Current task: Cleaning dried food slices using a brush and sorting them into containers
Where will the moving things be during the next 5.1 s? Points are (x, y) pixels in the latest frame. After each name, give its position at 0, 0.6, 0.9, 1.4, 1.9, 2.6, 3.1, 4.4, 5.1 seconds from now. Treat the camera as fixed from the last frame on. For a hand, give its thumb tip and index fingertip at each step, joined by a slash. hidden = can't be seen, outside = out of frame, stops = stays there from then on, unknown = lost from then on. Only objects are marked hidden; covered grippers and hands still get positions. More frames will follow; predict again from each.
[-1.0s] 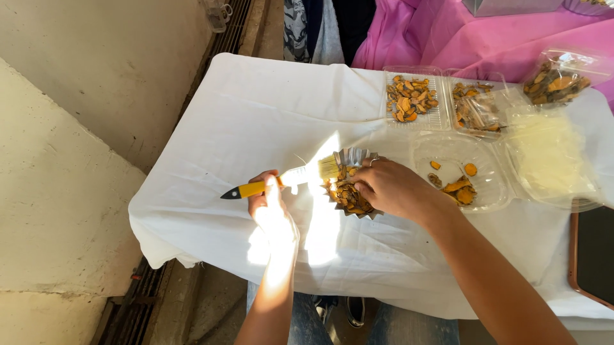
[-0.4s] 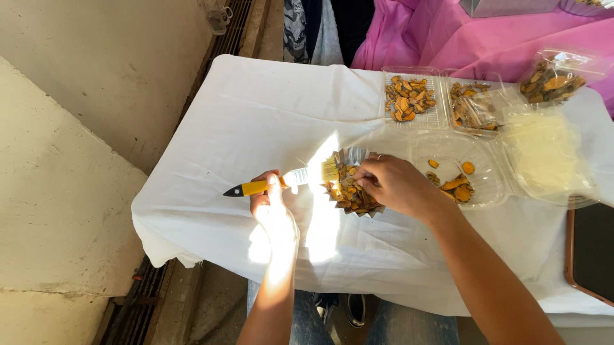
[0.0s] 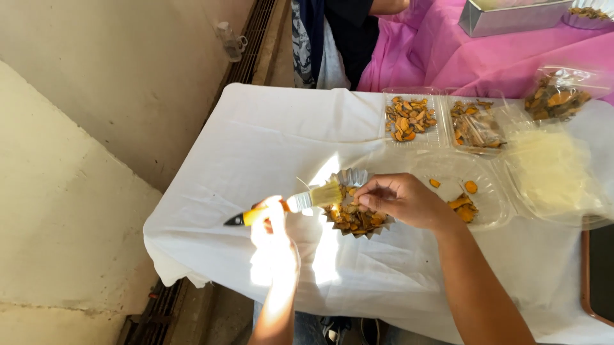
yellow-handled paintbrush: (285, 205) (328, 219) (299, 211) (289, 205) (293, 206) (344, 212) (338, 212) (335, 210) (331, 209)
small dried orange food slice: (356, 199) (375, 190) hidden hidden hidden hidden hidden hidden hidden
left hand: (274, 200)/(276, 198) (323, 227)/(322, 215) (293, 209)/(290, 201) (274, 201)/(278, 197) (281, 212)/(280, 207) (347, 219)/(345, 211) (339, 219)/(336, 212) (339, 216)/(335, 207) (331, 209)/(328, 207)
right hand: (364, 200)/(356, 199) (377, 192)/(372, 188) (411, 179)/(409, 171) (356, 210)/(354, 206) (371, 190)/(363, 174) (375, 177)/(365, 176) (372, 177)/(361, 169) (370, 181)/(360, 169) (371, 180)/(365, 174)

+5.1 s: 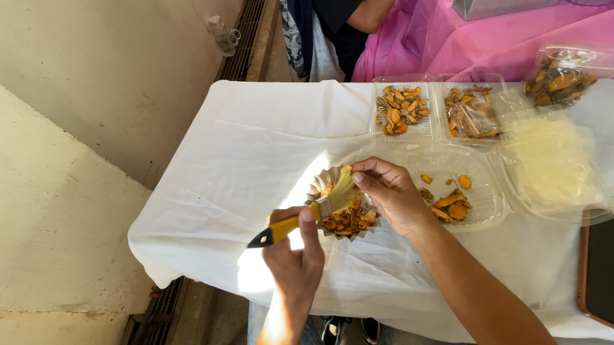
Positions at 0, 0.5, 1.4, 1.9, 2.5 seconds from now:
yellow-handled paintbrush: (308, 213) (307, 215) (304, 214) (289, 216) (283, 204)
left hand: (307, 214)/(306, 211) (309, 219)/(306, 212) (303, 222)/(299, 212) (272, 220)/(277, 213) (273, 200)/(274, 200)
right hand: (356, 178)/(350, 172) (358, 174)/(349, 161) (349, 188)/(341, 167) (353, 183)/(346, 169) (443, 171)/(434, 163)

